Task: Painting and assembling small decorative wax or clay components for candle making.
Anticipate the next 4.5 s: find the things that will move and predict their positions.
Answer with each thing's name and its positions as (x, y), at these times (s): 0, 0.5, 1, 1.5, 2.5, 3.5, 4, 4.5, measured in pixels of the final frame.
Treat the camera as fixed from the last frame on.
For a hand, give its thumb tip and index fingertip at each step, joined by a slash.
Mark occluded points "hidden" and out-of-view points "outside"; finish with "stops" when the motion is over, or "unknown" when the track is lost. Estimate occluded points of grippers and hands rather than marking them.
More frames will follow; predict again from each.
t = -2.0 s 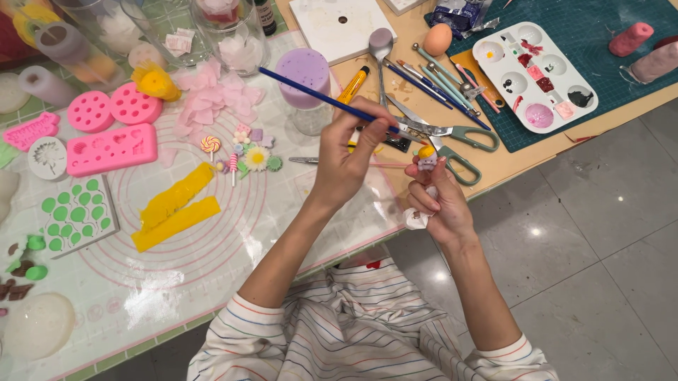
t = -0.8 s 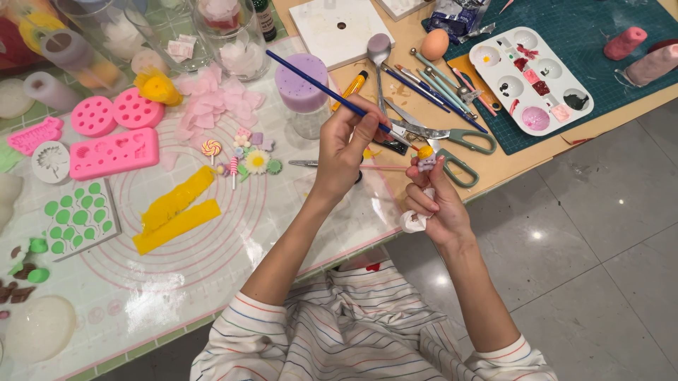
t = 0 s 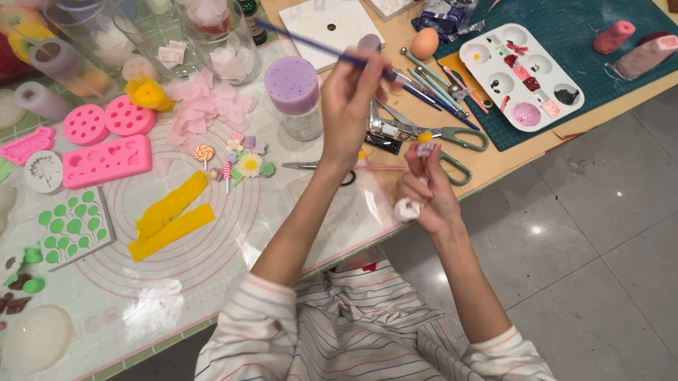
blue-handled paintbrush: (344, 58) (459, 2) (467, 8) outside (262, 131) (268, 124) stops
small lilac figurine with yellow top: (426, 144) (444, 139) (449, 138) (450, 135) (363, 154) (363, 157) stops
crumpled white tissue: (407, 210) (407, 194) (407, 188) (411, 187) (357, 207) stops
left hand: (375, 63)/(384, 63) (472, 19)/(472, 16) (476, 32)/(475, 33) (480, 16)/(480, 15) (293, 131)/(300, 133) stops
right hand: (442, 148)/(416, 149) (455, 148)/(434, 142) (462, 146)/(440, 138) (462, 144)/(440, 136) (380, 150)/(354, 157) (380, 153)/(352, 162) (382, 153)/(354, 162) (375, 156)/(350, 165)

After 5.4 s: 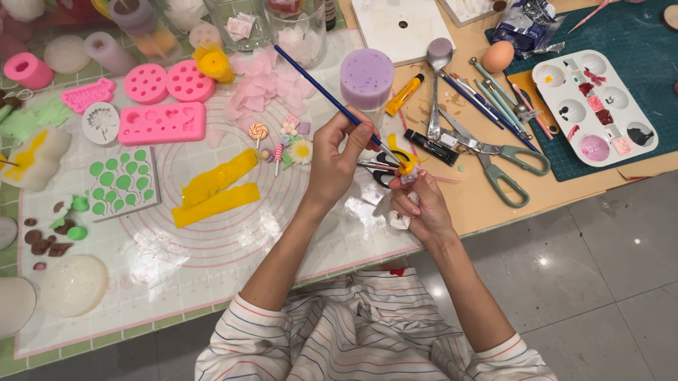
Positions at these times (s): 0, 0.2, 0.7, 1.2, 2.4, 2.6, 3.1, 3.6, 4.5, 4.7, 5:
blue-handled paintbrush: (339, 106) (338, 104) (336, 115) (338, 119) (331, 96) (335, 94) (342, 88) (340, 83) (344, 82) (352, 81) (339, 95)
small lilac figurine with yellow top: (408, 171) (409, 171) (411, 167) (412, 166) (400, 169) (399, 170) (397, 172) (394, 172) (388, 173) (388, 174) (408, 175)
left hand: (368, 124)/(371, 132) (369, 124)/(372, 134) (377, 136)/(375, 143) (382, 139)/(378, 141) (369, 121)/(370, 130) (368, 119)/(370, 127) (374, 122)/(374, 127) (374, 118)/(374, 124) (373, 117)/(372, 121) (378, 119)/(377, 124) (361, 109)/(369, 120)
right hand: (426, 171)/(399, 174) (427, 172)/(400, 173) (429, 168)/(402, 172) (429, 167)/(401, 172) (416, 173)/(393, 178) (415, 173)/(391, 177) (411, 175)/(391, 177) (405, 176)/(395, 170) (397, 180)/(393, 168) (396, 181)/(393, 168) (421, 179)/(400, 176)

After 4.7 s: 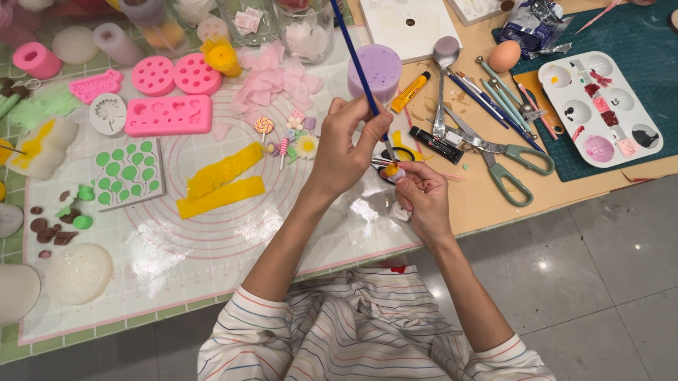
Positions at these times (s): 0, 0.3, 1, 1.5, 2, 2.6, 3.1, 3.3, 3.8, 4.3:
blue-handled paintbrush: (361, 77) (347, 91) (359, 113) (353, 105) (355, 106) (353, 107) (352, 106) (357, 106) (356, 103) (357, 109)
small lilac figurine with yellow top: (393, 173) (414, 174) (434, 170) (430, 172) (430, 169) (432, 170) (430, 171) (429, 172) (429, 171) (437, 167)
left hand: (386, 117)/(385, 121) (369, 106)/(377, 117) (386, 133)/(397, 136) (380, 124)/(390, 130) stops
right hand: (401, 180)/(399, 167) (427, 178)/(406, 175) (448, 175)/(424, 166) (445, 177)/(420, 167) (445, 176)/(421, 167) (445, 175)/(422, 168) (445, 176)/(420, 167) (445, 175)/(419, 167) (444, 174)/(419, 167) (451, 171)/(426, 165)

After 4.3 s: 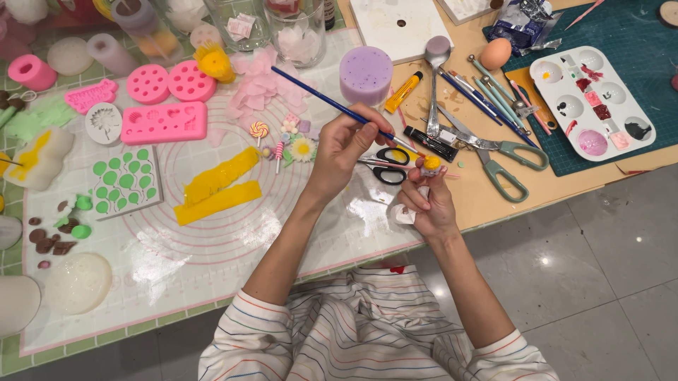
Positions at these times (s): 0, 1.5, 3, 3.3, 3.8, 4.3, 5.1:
blue-handled paintbrush: (349, 111) (358, 121) (362, 105) (366, 106) (361, 105) (366, 107) (367, 106)
small lilac figurine with yellow top: (431, 166) (443, 164) (414, 189) stops
right hand: (445, 170)/(420, 165) (454, 168)/(430, 162) (421, 198)/(421, 177) (421, 197)/(421, 177) (422, 198)/(420, 178) stops

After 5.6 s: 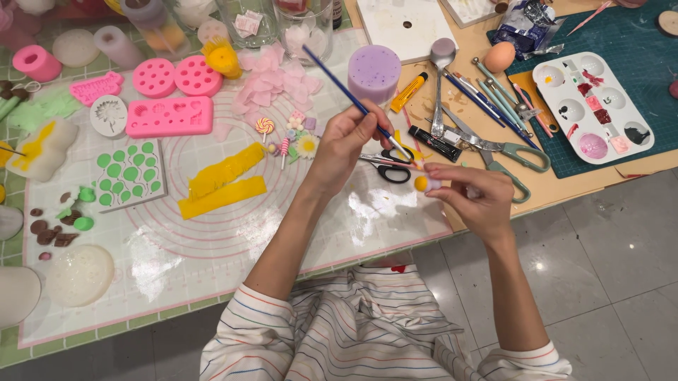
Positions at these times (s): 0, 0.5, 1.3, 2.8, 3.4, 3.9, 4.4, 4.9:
blue-handled paintbrush: (360, 106) (353, 113) (354, 117) (362, 125) (359, 121) (361, 128) (366, 131) (365, 125)
small lilac figurine with yellow top: (426, 184) (427, 163) (432, 162) (449, 163) (447, 160) (450, 159) (457, 159) (451, 160)
crumpled white tissue: hidden (457, 178) (420, 189) stops
left hand: (373, 117)/(382, 127) (366, 117)/(381, 116) (372, 121)/(384, 124) (380, 131)/(392, 134) (373, 126)/(384, 123) (388, 137)/(399, 132) (390, 140)/(400, 136) (385, 134)/(396, 134)
right hand: (431, 188)/(435, 173) (426, 171)/(433, 153) (441, 165)/(431, 153) (451, 169)/(447, 156) (450, 164)/(447, 153) (447, 164)/(449, 152) (454, 164)/(454, 152) (461, 165)/(443, 155)

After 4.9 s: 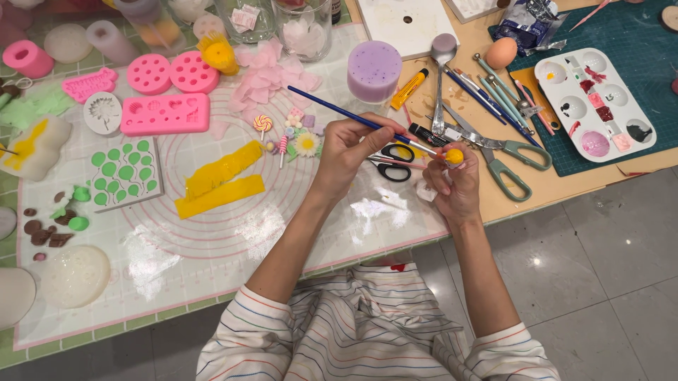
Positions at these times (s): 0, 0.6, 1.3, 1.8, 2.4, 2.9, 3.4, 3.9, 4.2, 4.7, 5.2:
blue-handled paintbrush: (368, 123) (365, 118) (349, 109) (360, 118) stops
small lilac figurine with yellow top: (453, 158) (450, 160) (450, 131) (435, 134) (435, 135) (436, 136) (436, 135) stops
left hand: (388, 132)/(399, 132) (382, 125)/(392, 125) (366, 111)/(377, 106) (393, 120)/(397, 115) (394, 123)/(397, 116) (393, 123)/(397, 118) (389, 122)/(393, 118) stops
right hand: (464, 164)/(446, 152) (462, 165)/(444, 154) (465, 139)/(438, 136) (455, 138)/(426, 146) (455, 140)/(425, 146) (454, 140)/(425, 146) (455, 140)/(430, 147) stops

